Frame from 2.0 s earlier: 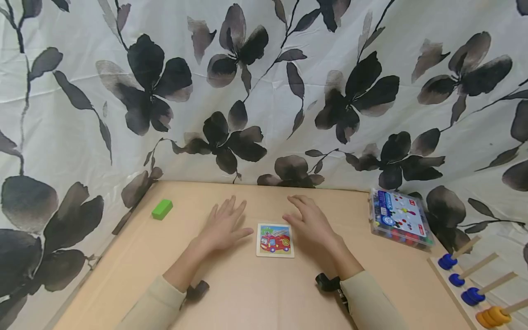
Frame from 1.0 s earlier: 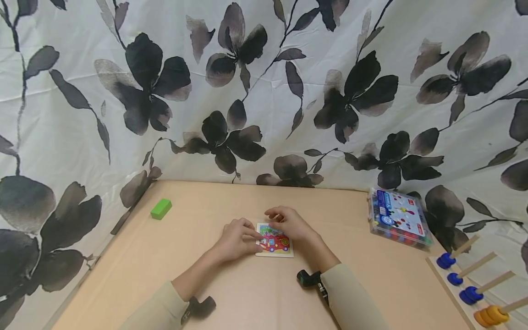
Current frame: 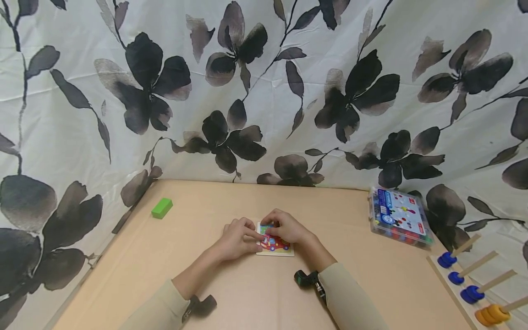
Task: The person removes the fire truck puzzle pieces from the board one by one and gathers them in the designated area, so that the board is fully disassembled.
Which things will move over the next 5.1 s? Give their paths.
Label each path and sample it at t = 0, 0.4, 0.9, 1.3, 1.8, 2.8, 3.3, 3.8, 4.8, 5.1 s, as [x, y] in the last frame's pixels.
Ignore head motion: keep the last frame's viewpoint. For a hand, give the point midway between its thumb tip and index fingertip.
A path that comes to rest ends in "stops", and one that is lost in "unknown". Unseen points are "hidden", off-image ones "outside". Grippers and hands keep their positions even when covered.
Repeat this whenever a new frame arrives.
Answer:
teal and green puzzle piece: [264, 229] [265, 228] [264, 229] [264, 228] [265, 228] [265, 227] [274, 225] [286, 222] [305, 220] [306, 220]
right hand: [261, 229] [261, 230] [261, 231] [261, 231] [262, 230] [263, 224] [273, 221] [286, 218] [305, 215] [305, 217]

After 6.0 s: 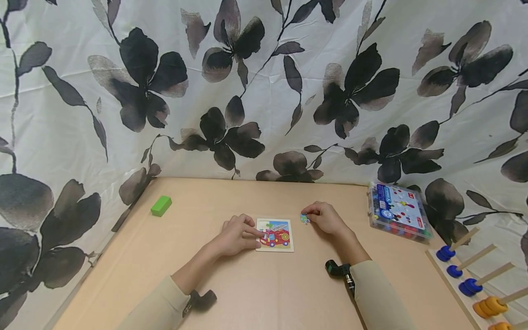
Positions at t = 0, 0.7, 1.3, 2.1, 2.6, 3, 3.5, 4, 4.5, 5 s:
right hand: [304, 215] [303, 216] [301, 212] [284, 212] [276, 216] [271, 219] [268, 225] stops

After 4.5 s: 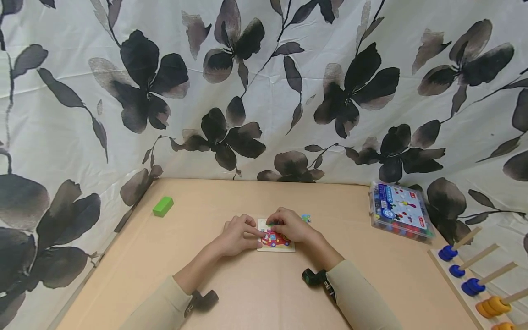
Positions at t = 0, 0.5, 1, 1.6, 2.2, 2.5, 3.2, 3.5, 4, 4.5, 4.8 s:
blue and green puzzle piece: [274, 226] [274, 225] [274, 224] [274, 225] [274, 225] [273, 225] [277, 223] [281, 222] [287, 220] [299, 214] [305, 213]
right hand: [267, 227] [267, 227] [267, 227] [269, 225] [271, 223] [271, 222] [277, 220] [280, 219] [288, 215] [298, 211] [304, 210]

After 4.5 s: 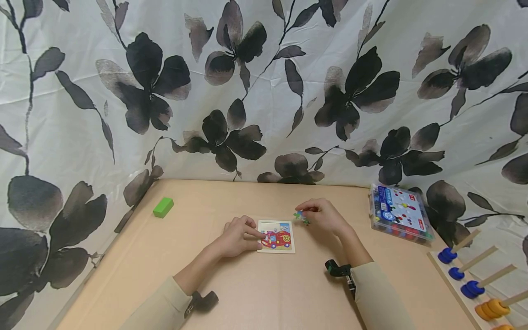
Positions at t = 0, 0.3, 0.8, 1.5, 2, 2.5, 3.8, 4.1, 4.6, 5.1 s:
blue and green puzzle piece: [299, 215] [305, 214] [313, 215] [318, 218] stops
right hand: [298, 212] [304, 211] [313, 211] [319, 215] [319, 216] [318, 217] [317, 217] [318, 216] [317, 208] [308, 206]

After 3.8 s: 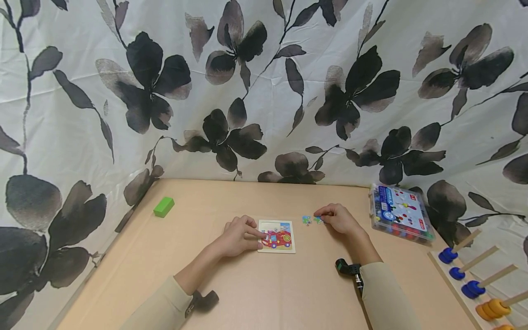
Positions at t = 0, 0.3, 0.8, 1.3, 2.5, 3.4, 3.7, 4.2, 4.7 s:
right hand: [318, 217] [318, 216] [318, 208] [308, 206] [283, 222] [280, 230] stops

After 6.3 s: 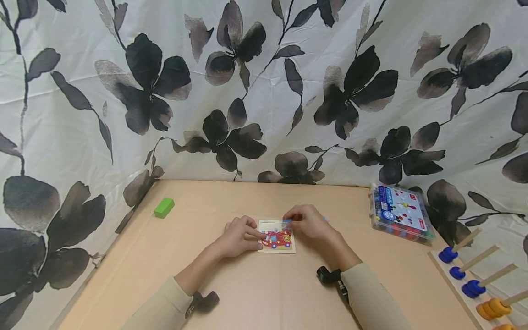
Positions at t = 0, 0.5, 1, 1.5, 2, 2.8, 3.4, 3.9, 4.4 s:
blue and red puzzle piece: [288, 224] [293, 221] [300, 216] [310, 212] [320, 211] [331, 210] [335, 216] [337, 220] [337, 220]
right hand: [284, 223] [290, 220] [298, 216] [309, 211] [319, 209] [331, 210] [335, 216] [337, 219] [337, 221]

